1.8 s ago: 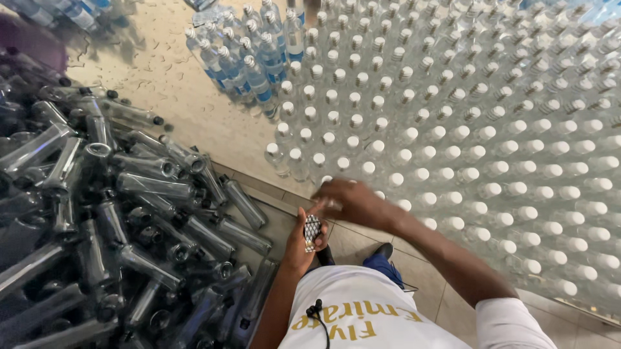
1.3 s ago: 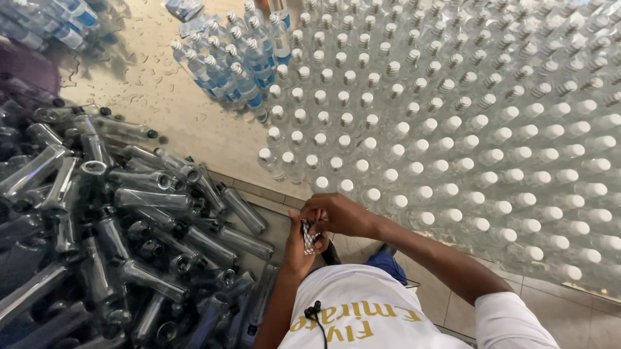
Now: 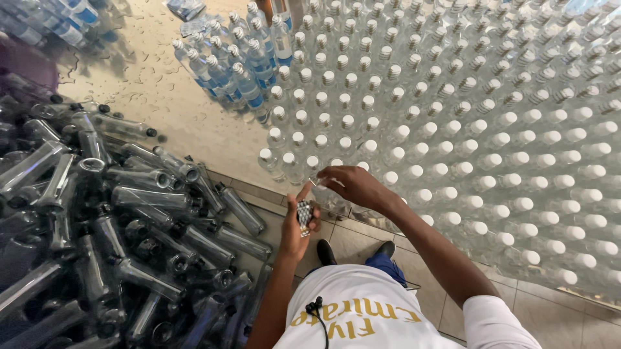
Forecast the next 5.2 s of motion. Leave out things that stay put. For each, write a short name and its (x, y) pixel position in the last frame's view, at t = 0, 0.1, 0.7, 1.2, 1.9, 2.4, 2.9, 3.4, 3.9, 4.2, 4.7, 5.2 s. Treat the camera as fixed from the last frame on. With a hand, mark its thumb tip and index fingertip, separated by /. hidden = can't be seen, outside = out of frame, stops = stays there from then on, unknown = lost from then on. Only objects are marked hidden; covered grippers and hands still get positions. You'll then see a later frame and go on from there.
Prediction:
stack of patterned plastic cap seals: (304, 218) (308, 216) (309, 217) (306, 222) (316, 236) (321, 232) (325, 226) (329, 243) (333, 235) (327, 227) (331, 220) (332, 217)
clear plastic cap seal: hidden hidden hidden hidden hidden hidden hidden (336, 223) (342, 205) (342, 184) (341, 181) (347, 187)
left hand: (286, 197)/(310, 185) (291, 195)/(315, 184) (292, 196)/(315, 186) (291, 203)/(313, 194) (303, 211)/(331, 217) (309, 207)/(340, 203) (329, 227)/(338, 218) (336, 238)/(348, 233) (329, 221)/(345, 215) (326, 215)/(332, 202) (332, 209)/(331, 192) (340, 208)/(339, 191)
right hand: (323, 183)/(320, 178) (321, 188)/(320, 176) (324, 186)/(314, 180) (325, 190)/(315, 176) (317, 240)/(312, 221) (328, 251)/(315, 216) (334, 247)/(325, 205) (337, 238)/(330, 221) (345, 204)/(336, 194) (343, 182)/(336, 175) (346, 182)/(340, 176) (350, 187)/(343, 182)

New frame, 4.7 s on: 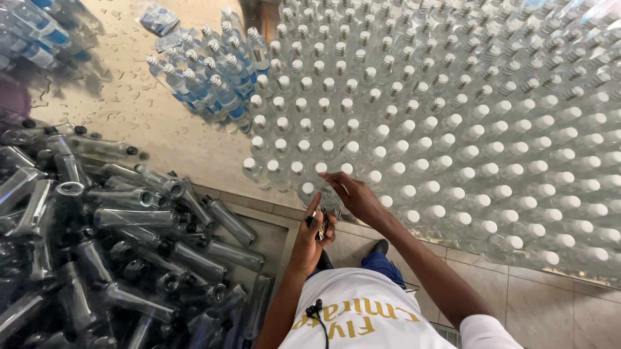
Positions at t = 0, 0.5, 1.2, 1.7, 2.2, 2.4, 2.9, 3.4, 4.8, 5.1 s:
clear plastic cap seal: hidden hidden hidden hidden (332, 214) (333, 210) (335, 198) (346, 165) stops
left hand: (320, 213)/(318, 196) (328, 211)/(326, 194) (329, 213)/(321, 193) (331, 216)/(322, 193) (319, 226)/(323, 197) (333, 232)/(345, 221) (324, 213)/(335, 202) (315, 214)/(323, 199) stops
right hand: (331, 185)/(325, 179) (335, 189)/(329, 185) (336, 199)/(328, 188) (335, 201)/(329, 186) (333, 220)/(328, 211) (335, 227)/(332, 223) (343, 198)/(335, 190) (346, 166)/(339, 161) (349, 174)/(341, 164) (348, 175)/(341, 163)

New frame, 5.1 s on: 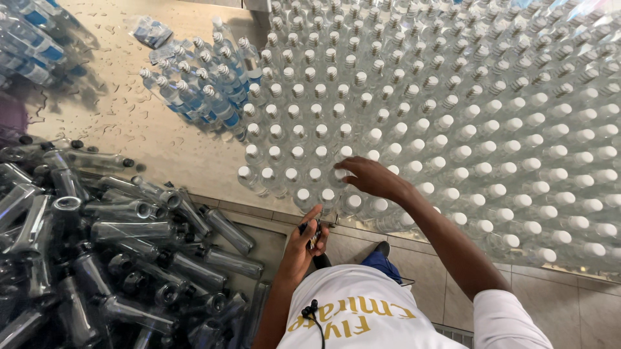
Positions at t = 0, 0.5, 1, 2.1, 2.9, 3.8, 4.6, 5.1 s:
stack of patterned plastic cap seals: (313, 235) (322, 238) (324, 233) (315, 231) (313, 235) (363, 226) (357, 226) (355, 227)
clear plastic cap seal: hidden hidden (333, 207) (347, 151) (345, 149) hidden hidden hidden
clear plastic cap seal: hidden hidden hidden hidden hidden (379, 199) (380, 128) (380, 128)
left hand: (314, 222)/(319, 208) (331, 229)/(337, 213) (324, 221)/(335, 211) (315, 216)/(324, 205) (311, 222)/(320, 210) (364, 212)/(373, 204) (352, 215)/(357, 201) (351, 214)/(355, 200)
right hand: (342, 180)/(335, 169) (328, 236)/(318, 225) (338, 205)/(327, 200) (347, 158)/(340, 147) (352, 161)/(344, 146) (377, 199)/(369, 193) (380, 130)/(371, 125) (381, 132)/(374, 130)

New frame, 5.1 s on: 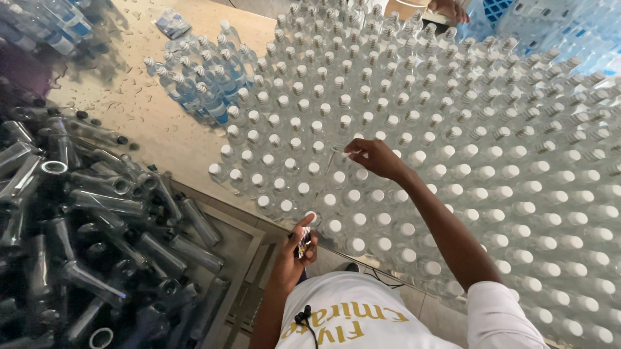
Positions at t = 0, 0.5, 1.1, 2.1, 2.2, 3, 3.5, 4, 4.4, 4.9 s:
stack of patterned plastic cap seals: (303, 242) (299, 243) (308, 246) (305, 243) (303, 244) (301, 243) (300, 244) (316, 249) (315, 251) (304, 245)
left hand: (299, 229)/(312, 216) (296, 232)/(309, 216) (307, 235)/(321, 231) (302, 228)/(315, 216) (300, 229)/(311, 217) (299, 228)/(311, 216) (298, 229)/(311, 217) (324, 236)/(336, 227) (321, 237)/(333, 227) (302, 230)/(313, 220)
right hand: (350, 155)/(346, 152) (348, 161)/(343, 152) (318, 238)/(304, 225) (338, 170)/(330, 164) (342, 171)/(334, 166) (340, 178)/(336, 174) (343, 184)/(334, 169) (323, 243)/(316, 229) (326, 240)/(319, 231) (335, 187)/(328, 180)

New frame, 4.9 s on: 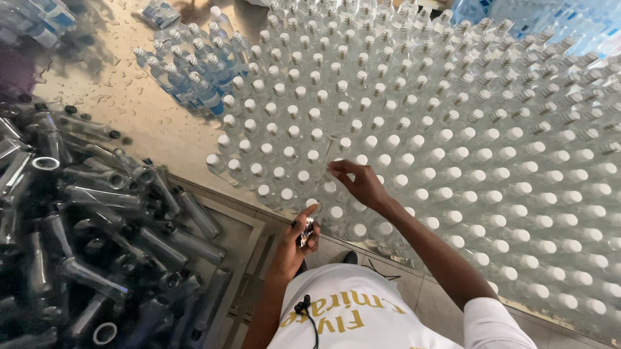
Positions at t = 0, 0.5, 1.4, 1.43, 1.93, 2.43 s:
stack of patterned plastic cap seals: (306, 232) (304, 232) (268, 270) (267, 271) (286, 283) (277, 277)
clear plastic cap seal: (330, 173) (325, 183) (334, 185) stops
left hand: (303, 217)/(314, 207) (301, 218)/(313, 208) (288, 277)/(285, 276) (289, 278)/(285, 277) (301, 293)/(310, 288) (293, 287)/(299, 287)
right hand: (335, 173)/(327, 167) (328, 185)/(323, 178) (330, 187)/(326, 184) (331, 187)/(326, 184) (330, 190)/(328, 189) (331, 191)/(330, 191)

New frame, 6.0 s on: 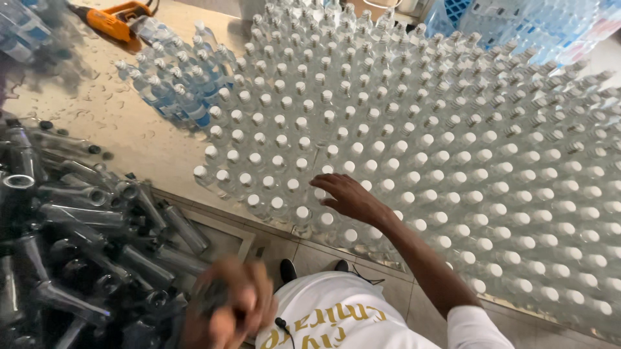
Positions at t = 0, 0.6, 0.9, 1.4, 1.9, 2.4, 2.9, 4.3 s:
stack of patterned plastic cap seals: (215, 296) (300, 249) (299, 241) (286, 241) (299, 247) (298, 250) (319, 243) (306, 241)
clear plastic cap seal: hidden hidden (300, 222) (297, 210) (306, 209) (304, 211) hidden hidden
clear plastic cap seal: hidden hidden hidden hidden hidden hidden (331, 218) (358, 149)
left hand: (222, 330)/(244, 303) (293, 222)/(312, 236) (292, 221)/(313, 222) (275, 223)/(290, 218) (297, 229)/(299, 216) (294, 229)/(306, 217) (320, 225)/(334, 224) (306, 221)/(319, 215)
right hand: (322, 203)/(310, 184) (303, 238)/(296, 224) (304, 221)/(301, 212) (302, 207)/(297, 203) (311, 217)/(301, 203) (298, 246)/(296, 233) (335, 217)/(330, 210) (358, 161)/(354, 143)

